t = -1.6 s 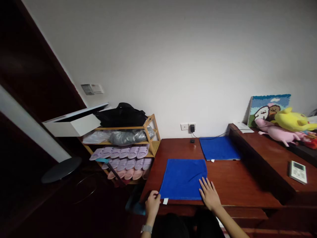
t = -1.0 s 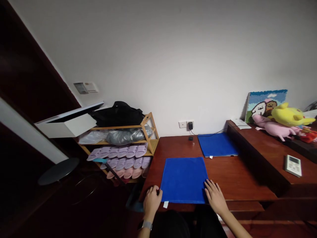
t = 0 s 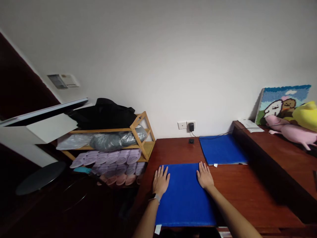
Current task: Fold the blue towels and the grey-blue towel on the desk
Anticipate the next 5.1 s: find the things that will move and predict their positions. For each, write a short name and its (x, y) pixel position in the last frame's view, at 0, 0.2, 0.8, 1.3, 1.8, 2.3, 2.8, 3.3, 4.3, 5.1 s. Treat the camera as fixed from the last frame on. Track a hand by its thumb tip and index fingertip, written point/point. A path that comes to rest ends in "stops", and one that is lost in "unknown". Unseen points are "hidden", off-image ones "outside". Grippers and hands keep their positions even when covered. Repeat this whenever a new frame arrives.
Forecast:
left hand: (169, 173)/(168, 166) (191, 173)/(190, 164) (168, 172)/(164, 165) (174, 168)/(170, 159) (182, 171)/(179, 163) (169, 171)/(165, 164) (193, 171)/(191, 162) (170, 171)/(166, 164) (201, 183)/(199, 171) (160, 193)/(157, 181)
right hand: (197, 170)/(199, 163) (197, 171)/(200, 163) (197, 171)/(199, 163) (196, 170)/(198, 163) (197, 169)/(198, 162) (197, 170)/(198, 162) (197, 170)/(198, 162) (197, 169)/(198, 161) (198, 181)/(198, 171) (198, 187)/(199, 176)

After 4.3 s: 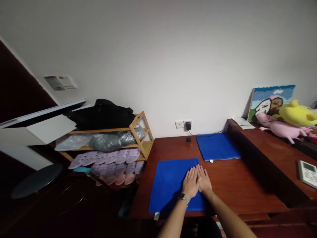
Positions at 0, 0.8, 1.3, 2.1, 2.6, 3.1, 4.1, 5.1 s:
left hand: (198, 178)/(196, 168) (159, 189)/(156, 178) (201, 201)/(199, 186) (171, 185)/(167, 174) (163, 170)/(160, 163) (152, 186)/(153, 179) (168, 224)/(167, 209) (195, 228)/(194, 211)
right hand: (195, 177)/(195, 168) (195, 182)/(196, 172) (198, 197)/(196, 184) (195, 171)/(197, 164) (193, 170)/(195, 162) (199, 186)/(198, 175) (199, 207)/(199, 193) (199, 208)/(199, 194)

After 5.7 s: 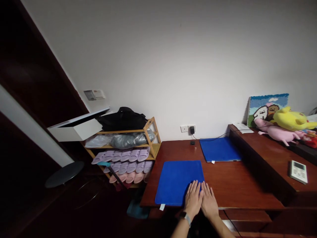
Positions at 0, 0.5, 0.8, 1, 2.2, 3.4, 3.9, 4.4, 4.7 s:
left hand: (201, 193)/(201, 183) (169, 190)/(164, 182) (168, 192)/(163, 184) (168, 191)/(162, 183) (170, 178)/(166, 171) (163, 174)/(161, 168) (168, 187)/(165, 177) (164, 189)/(160, 180) (181, 174)/(179, 166)
right hand: (201, 196)/(200, 185) (200, 194)/(201, 184) (200, 183)/(202, 175) (199, 182)/(201, 174) (197, 174)/(198, 167) (197, 175)/(199, 168) (197, 175)/(199, 168) (196, 168)/(198, 162) (196, 168)/(198, 162)

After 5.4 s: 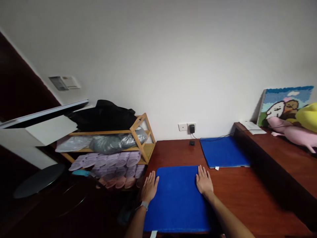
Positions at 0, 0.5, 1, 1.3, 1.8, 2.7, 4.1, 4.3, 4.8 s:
blue towel with white tag: (178, 196) (178, 196) (178, 196) (178, 196) (178, 196) (178, 196) (178, 196) (178, 196) (175, 214)
stack of blue and grey-blue towels: (223, 152) (223, 151) (230, 166) (240, 187) stops
left hand: (158, 178)/(155, 171) (161, 207)/(164, 194) unknown
right hand: (197, 174)/(199, 166) (217, 162)/(215, 157) (221, 183)/(221, 174) (228, 207)/(227, 194) (194, 175)/(195, 167) (193, 177)/(195, 168) (195, 217)/(197, 201) (197, 221)/(196, 205) outside/(202, 234)

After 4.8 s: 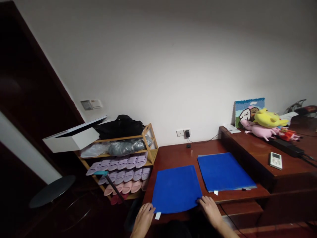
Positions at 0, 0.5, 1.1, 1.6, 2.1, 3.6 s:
blue towel with white tag: (177, 189) (192, 227) (223, 165) (222, 162) (222, 168) (192, 178)
stack of blue and grey-blue towels: (223, 171) (223, 171) (223, 171) (223, 171) hidden (193, 181)
left hand: (152, 211)/(157, 209) (158, 217)/(159, 218) (195, 150)/(194, 151) (207, 173)/(209, 175) (209, 185)/(211, 187) (174, 191)/(171, 189)
right hand: (203, 205)/(196, 202) (235, 203)/(229, 200) (243, 141)/(239, 141) (249, 168)/(245, 167) (251, 182)/(248, 181) (213, 182)/(213, 180)

